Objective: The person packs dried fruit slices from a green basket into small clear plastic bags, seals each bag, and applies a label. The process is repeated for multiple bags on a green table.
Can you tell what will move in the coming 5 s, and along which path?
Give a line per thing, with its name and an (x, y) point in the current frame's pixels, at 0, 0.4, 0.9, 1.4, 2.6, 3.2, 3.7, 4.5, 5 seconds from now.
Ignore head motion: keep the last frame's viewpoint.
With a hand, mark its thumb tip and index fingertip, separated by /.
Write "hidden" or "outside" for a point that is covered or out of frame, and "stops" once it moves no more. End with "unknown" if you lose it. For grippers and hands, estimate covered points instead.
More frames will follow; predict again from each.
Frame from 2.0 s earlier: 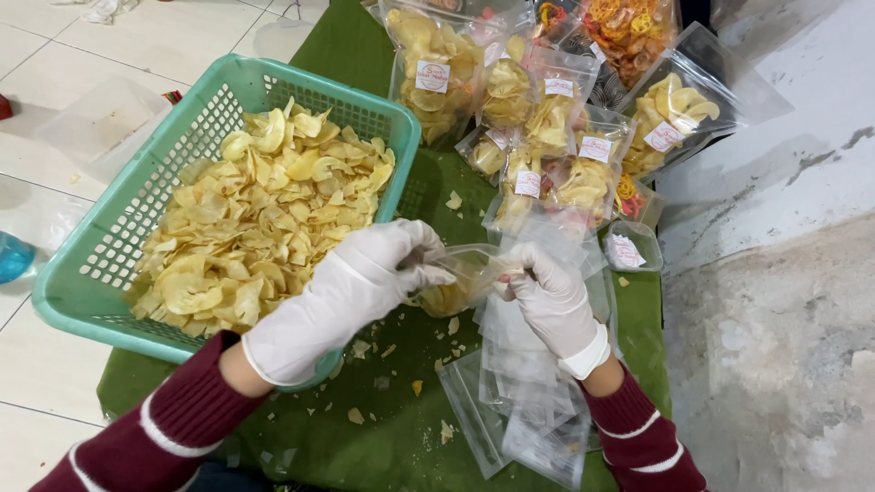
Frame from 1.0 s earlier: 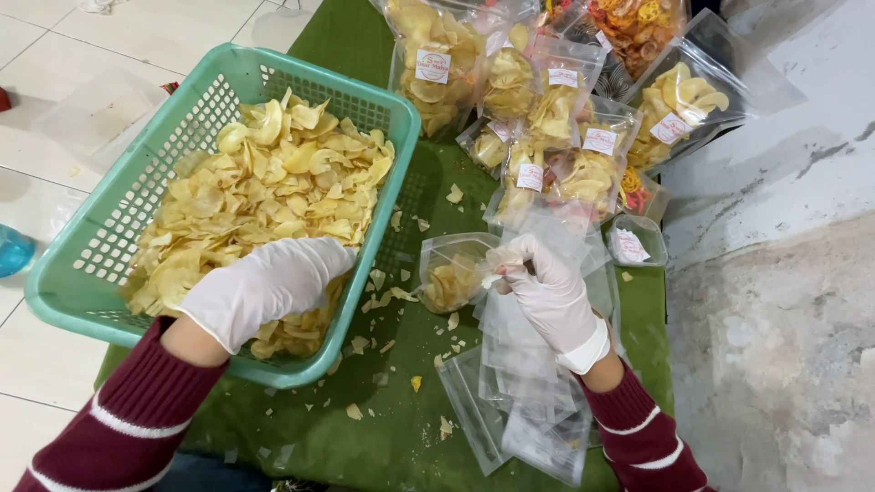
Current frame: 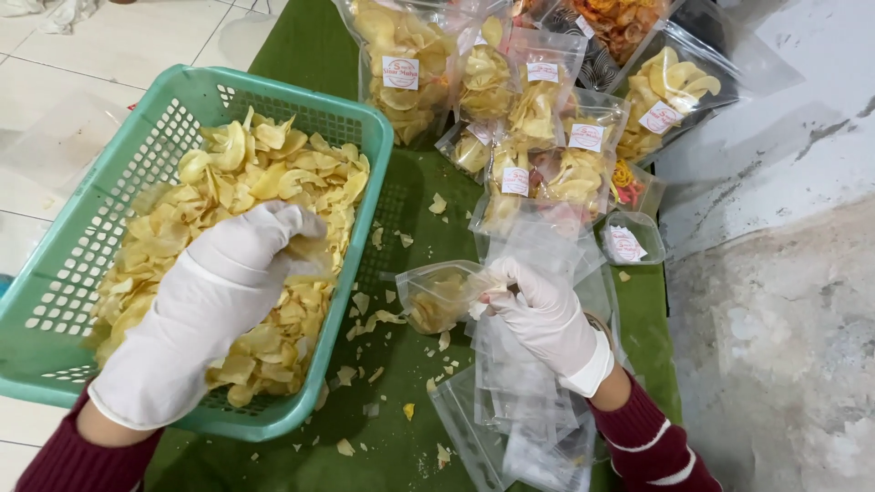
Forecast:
small clear zip bag of yellow slices: (440, 297) (441, 300) (463, 306) (463, 307) (463, 305) (448, 294) (447, 292) (448, 295) (452, 303)
handful of dried yellow slices: (306, 249) (437, 259) (479, 287) (476, 292) hidden hidden hidden hidden hidden
left hand: (292, 217)/(314, 226) (430, 230)/(452, 216) (445, 270)/(474, 239) (445, 279)/(455, 268) (450, 290)/(445, 286) (426, 276)/(416, 275) (402, 275)/(409, 277) (406, 280)/(415, 280) (423, 284)/(435, 267)
right hand: (487, 293)/(481, 298) (487, 288)/(486, 299) (484, 288)/(485, 297) (494, 291)/(481, 290) (478, 298)/(478, 303) (485, 273)/(492, 262) (482, 280)/(485, 282) (504, 280)/(498, 294) (505, 276)/(501, 289)

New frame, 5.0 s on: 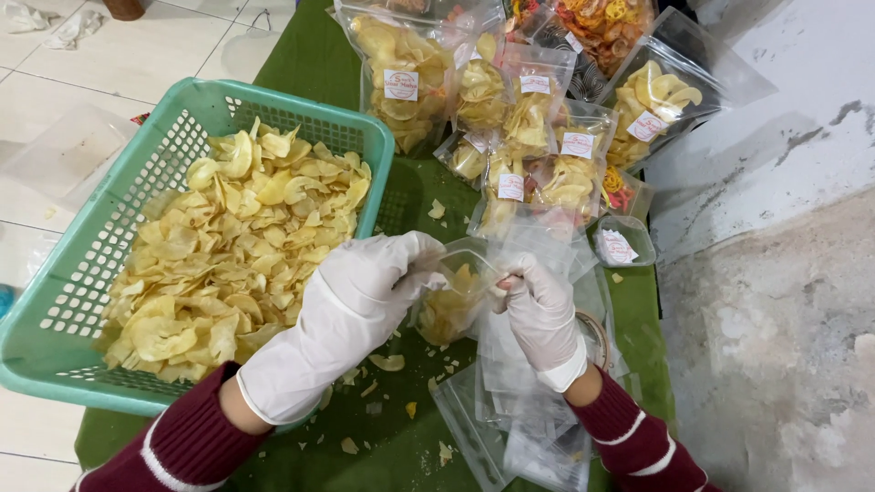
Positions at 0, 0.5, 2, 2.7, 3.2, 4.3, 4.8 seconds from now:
small clear zip bag of yellow slices: (453, 297) (444, 293) (475, 324) (469, 260) (449, 272) (485, 284) (482, 291)
left hand: (424, 278)/(437, 261) (433, 276)/(436, 217) (448, 291)/(445, 268) (427, 273)/(429, 267) (394, 256)/(396, 258) (448, 301)/(429, 303) (447, 310)/(438, 311)
right hand: (502, 271)/(498, 283) (488, 267)/(485, 280) (508, 265)/(520, 266) (499, 282)/(514, 244) (500, 268)/(514, 269) (525, 322)/(515, 313) (506, 314)/(498, 336)

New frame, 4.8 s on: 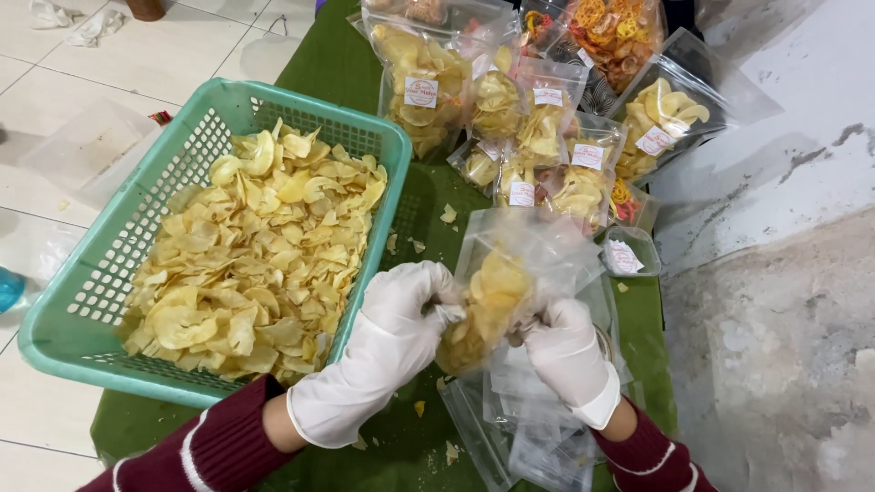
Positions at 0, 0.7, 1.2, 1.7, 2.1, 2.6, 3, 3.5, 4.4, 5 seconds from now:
small clear zip bag of yellow slices: (498, 292) (502, 284) (476, 296) (466, 339) (462, 353) (461, 355) (452, 339) (460, 337) (463, 351) (463, 338)
left hand: (464, 309)/(456, 310) (462, 291)/(450, 295) (476, 271)/(476, 251) (477, 298)/(476, 286) (482, 308)/(483, 295) (476, 301)/(477, 294) (464, 299)/(461, 292) (473, 286)/(464, 277) (466, 304)/(471, 296) (459, 295)/(465, 287)
right hand: (519, 317)/(511, 338) (523, 282)/(517, 305) (504, 307)/(498, 308) (482, 318)/(487, 269) (474, 308)/(474, 289) (474, 309)/(477, 291) (469, 314)/(485, 294) (485, 300)/(509, 312) (483, 297)/(490, 303) (616, 258)/(624, 241)

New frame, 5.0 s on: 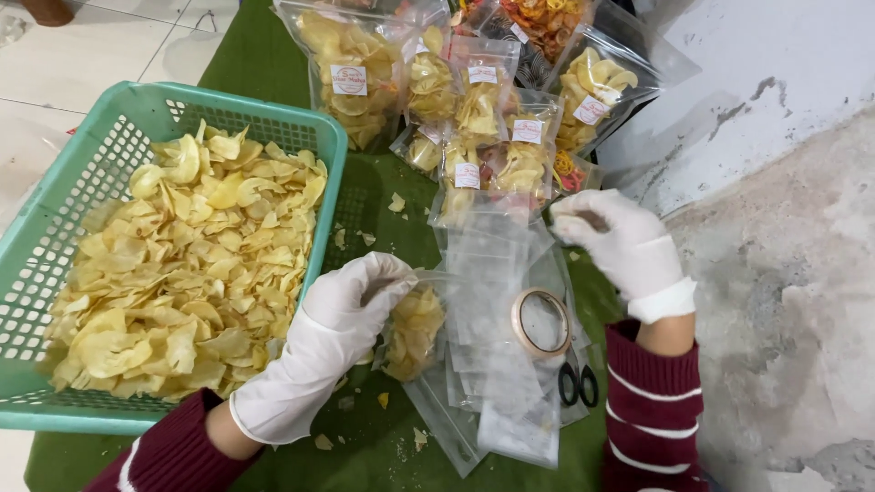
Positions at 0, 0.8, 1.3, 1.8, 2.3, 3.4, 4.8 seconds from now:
small clear zip bag of yellow slices: (414, 325) (417, 323) (418, 306) (416, 320) (392, 291) (385, 306) (388, 319)
small white label with red print: hidden hidden (581, 203) (476, 270) (435, 276) (414, 304) (398, 312)
left hand: (403, 283)/(409, 275) (405, 283)/(411, 272) (393, 254)/(402, 247) (410, 259)/(395, 221) (410, 343)/(426, 302) (434, 406)/(415, 335) (391, 328)/(399, 334)
right hand: (555, 229)/(561, 211) (570, 231)/(573, 227) (589, 197)/(588, 191) (479, 259)/(471, 254) (435, 269)/(438, 268) (418, 289)/(421, 283) (404, 305)/(396, 295)

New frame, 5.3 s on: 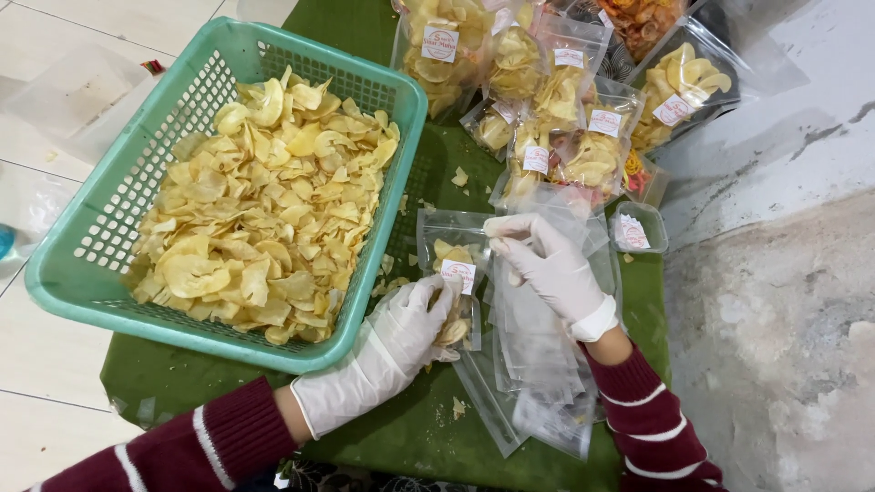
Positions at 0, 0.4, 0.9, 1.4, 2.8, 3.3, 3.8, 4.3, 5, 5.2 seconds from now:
small clear zip bag of yellow slices: (451, 280) (454, 271) (455, 275) (455, 276) (457, 273) (458, 273) (456, 259) (458, 270) stops
left hand: (443, 352)/(445, 289) (445, 356)/(452, 287) (450, 355)/(456, 283) (453, 351)/(458, 283) (446, 354)/(455, 287) (451, 354)/(453, 283) (440, 344)/(451, 278) (439, 354)/(451, 271) (434, 345)/(464, 270) (442, 347)/(462, 271)
right hand: (494, 243)/(493, 230) (473, 310)/(449, 271) (477, 326)/(446, 283) (477, 326)/(458, 284) (475, 322)/(462, 282) (478, 322)/(465, 286) (464, 305)/(455, 268) (602, 355)/(606, 345) (621, 335)/(609, 335) (618, 334)/(606, 333)

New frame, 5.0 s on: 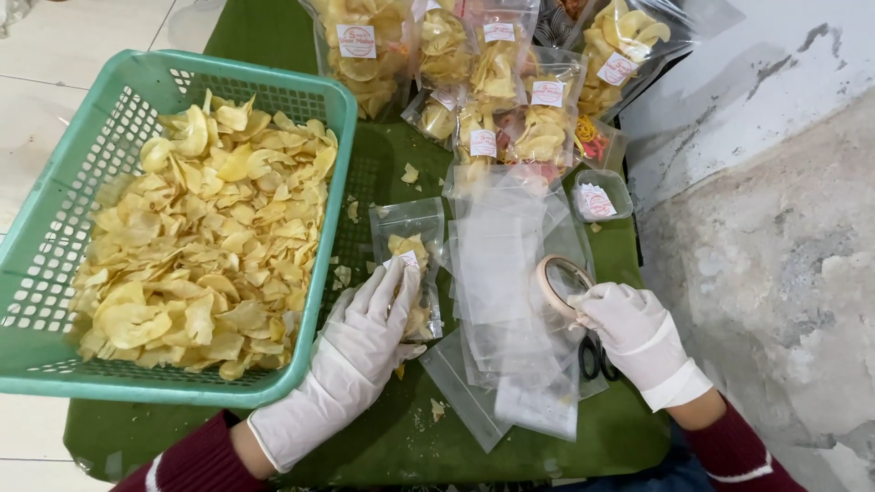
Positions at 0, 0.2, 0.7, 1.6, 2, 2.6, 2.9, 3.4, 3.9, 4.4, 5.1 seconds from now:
small clear zip bag of yellow slices: (412, 267) (410, 270) (396, 292) stops
roll of clear tape: (566, 290) (565, 291) (539, 292) (471, 360) (469, 365) (484, 374) (486, 387) (491, 414) (544, 380) (513, 357) (488, 404)
left hand: (401, 349)/(412, 271) (408, 351)/(409, 273) (479, 358)/(461, 296) (415, 318)/(447, 323) (422, 334)/(441, 325) (440, 352)/(449, 343) (445, 367)/(457, 353) (434, 391)/(465, 400) (468, 474)/(501, 373) (495, 441)/(506, 409) (478, 458)/(462, 463)
right hand: (592, 308)/(580, 310) (589, 308)/(577, 309) (571, 330)/(566, 331) (539, 424)/(569, 265) (545, 371)/(606, 250) (530, 388)/(535, 277) (533, 407)/(529, 285) (537, 407)/(511, 296) (581, 320)/(493, 310) (552, 331)/(503, 345) (530, 368)/(511, 315)

